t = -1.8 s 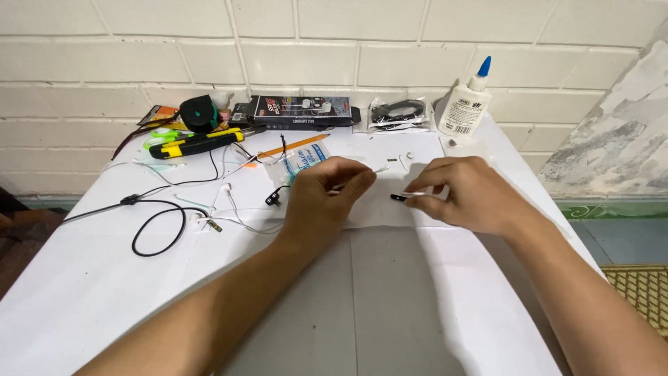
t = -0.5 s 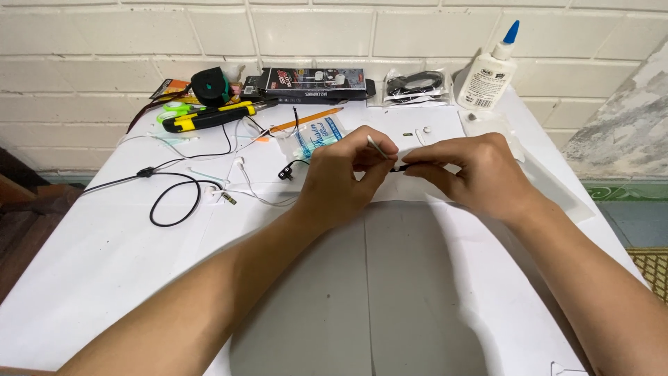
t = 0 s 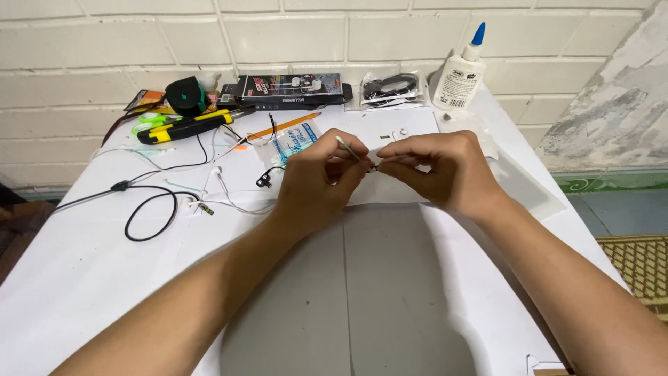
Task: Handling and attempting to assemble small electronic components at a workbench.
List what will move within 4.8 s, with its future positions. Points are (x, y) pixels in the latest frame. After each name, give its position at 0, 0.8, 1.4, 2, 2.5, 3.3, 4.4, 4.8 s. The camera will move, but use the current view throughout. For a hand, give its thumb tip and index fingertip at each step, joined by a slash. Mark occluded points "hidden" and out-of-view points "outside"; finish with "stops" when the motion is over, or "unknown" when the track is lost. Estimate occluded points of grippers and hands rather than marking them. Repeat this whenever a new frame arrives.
small black plastic earphone casing: (376, 167) (374, 158) (372, 151) (376, 154) (375, 154) (375, 155) (370, 174) (377, 168)
thin cotton swab: (350, 150) (343, 156) (350, 159) (352, 166) (347, 161) (346, 163) hidden hidden
left hand: (364, 163)/(364, 154) (364, 161)/(359, 155) (363, 162)/(365, 156) (365, 163)/(366, 158) (364, 157)/(357, 158) (370, 161)/(356, 164) (355, 174)/(351, 157) (361, 165)/(354, 154)
right hand: (391, 166)/(381, 153) (384, 159)/(381, 151) (386, 150)/(383, 142) (383, 156)/(387, 147) (375, 160)/(380, 152) (385, 165)/(388, 134) (367, 194)/(381, 173) (379, 191)/(390, 153)

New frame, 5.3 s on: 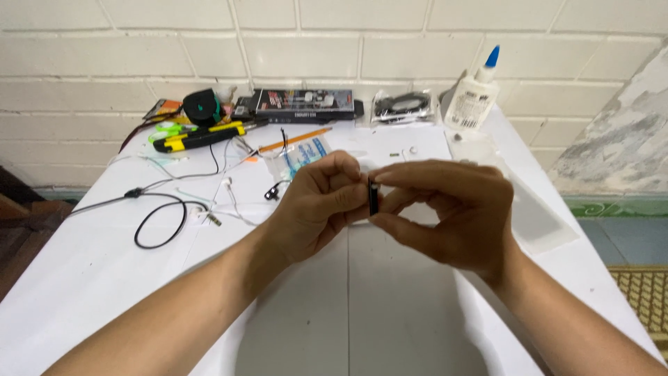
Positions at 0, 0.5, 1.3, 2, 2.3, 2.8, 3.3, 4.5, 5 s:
small black plastic earphone casing: (373, 198) (376, 187) (382, 179) (389, 176) (387, 179) (384, 184) (389, 176) (371, 188) (375, 199)
thin cotton swab: hidden hidden hidden (382, 184) (380, 185) hidden hidden (396, 185) (387, 190)
left hand: (359, 193)/(357, 178) (365, 182)/(370, 172) (372, 182)/(381, 193) (379, 192)/(379, 194) (376, 191)/(379, 201) (368, 188)/(374, 193) (362, 183)/(371, 190) (361, 199)/(365, 188) (367, 203)/(371, 192)
right hand: (380, 220)/(384, 176) (377, 208)/(383, 171) (382, 201)/(384, 159) (395, 189)/(391, 156) (400, 189)/(391, 159) (387, 189)/(383, 166) (397, 182)/(395, 159) (402, 193)/(406, 186) (399, 181)/(400, 184)

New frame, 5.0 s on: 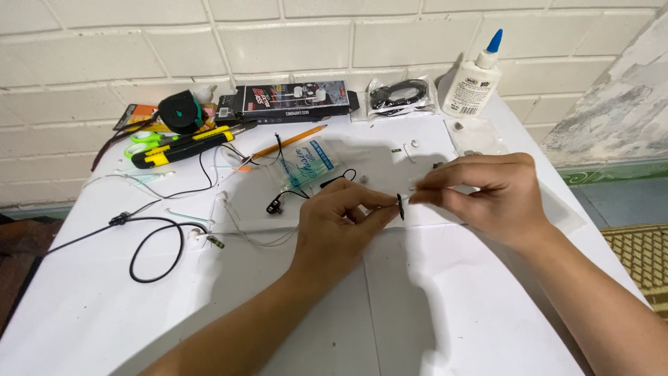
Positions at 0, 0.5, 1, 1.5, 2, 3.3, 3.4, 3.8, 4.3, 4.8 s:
small black plastic earphone casing: (400, 207) (402, 199) (398, 199) (403, 200) (407, 205) (410, 186) (408, 187) (412, 183) (410, 180) (413, 209)
thin cotton swab: (412, 196) (416, 181) (412, 183) (410, 188) hidden (402, 202) (402, 201) (403, 199) (403, 197) (403, 203)
right hand: (424, 186)/(427, 191) (426, 182)/(424, 169) (419, 181)/(416, 174) (428, 181)/(419, 174) (428, 194)/(424, 190) (426, 205)/(416, 168) (426, 203)/(415, 175) (432, 196)/(425, 184) (428, 193)/(420, 172) (422, 205)/(410, 193)

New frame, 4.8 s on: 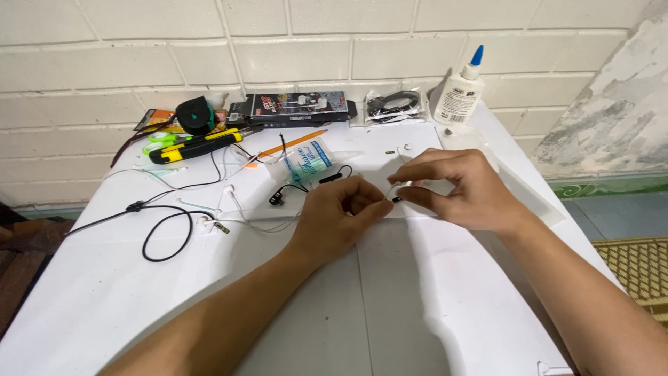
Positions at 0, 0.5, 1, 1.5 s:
thin cotton swab: (388, 194) (383, 199) (378, 204) (376, 205)
left hand: (384, 207)/(382, 202) (384, 213)/(383, 208) (367, 189)/(370, 177) (373, 197)/(374, 178)
right hand: (405, 195)/(394, 184) (419, 163)/(415, 159) (425, 184)/(455, 204) (415, 205)/(410, 201)

